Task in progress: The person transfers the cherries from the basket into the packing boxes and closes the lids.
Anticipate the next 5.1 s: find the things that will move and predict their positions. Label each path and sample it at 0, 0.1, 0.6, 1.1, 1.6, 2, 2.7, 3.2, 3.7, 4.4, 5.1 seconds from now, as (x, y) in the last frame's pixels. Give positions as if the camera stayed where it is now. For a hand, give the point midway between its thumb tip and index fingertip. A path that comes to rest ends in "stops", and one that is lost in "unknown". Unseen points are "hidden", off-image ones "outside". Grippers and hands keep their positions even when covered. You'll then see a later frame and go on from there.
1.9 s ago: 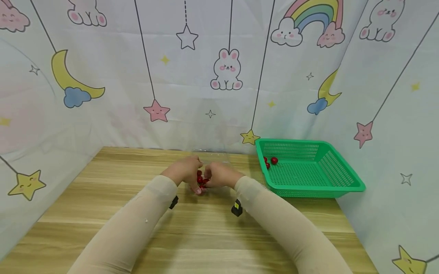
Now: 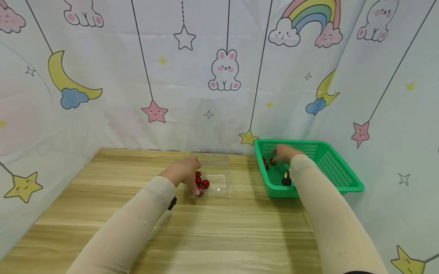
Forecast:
red cherry: (273, 161) (273, 161) (270, 161) (268, 155) (246, 149) (218, 166) (206, 177) stops
right hand: (267, 158) (266, 159) (264, 163) (262, 154) (240, 150) (215, 168) (203, 176) (209, 165) (245, 145) (257, 156) (259, 162)

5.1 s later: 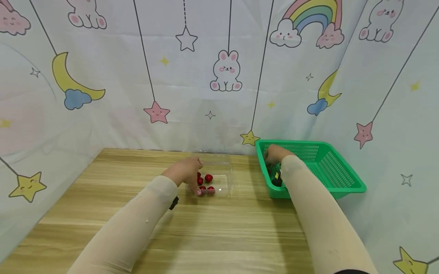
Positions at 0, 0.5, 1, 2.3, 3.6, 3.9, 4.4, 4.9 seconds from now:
red cherry: (267, 161) (262, 144) (230, 161) (210, 183) stops
red cherry: (269, 169) (269, 169) hidden hidden (270, 169) (270, 169) (248, 169) (221, 169)
right hand: (260, 162) (255, 147) (225, 162) (225, 161) (260, 167) (261, 169) (255, 152) (218, 171)

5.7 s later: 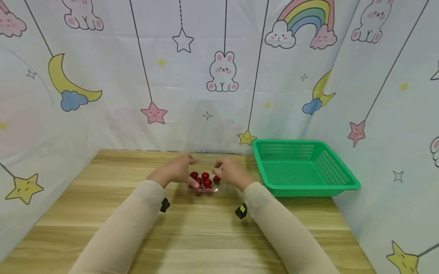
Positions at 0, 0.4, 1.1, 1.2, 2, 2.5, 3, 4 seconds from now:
left hand: (196, 171) (184, 160) (187, 165) (188, 164) (184, 151) (185, 156) (184, 169) (184, 172)
right hand: (211, 170) (225, 154) (222, 161) (222, 161) (224, 161) (227, 156) (226, 164) (224, 170)

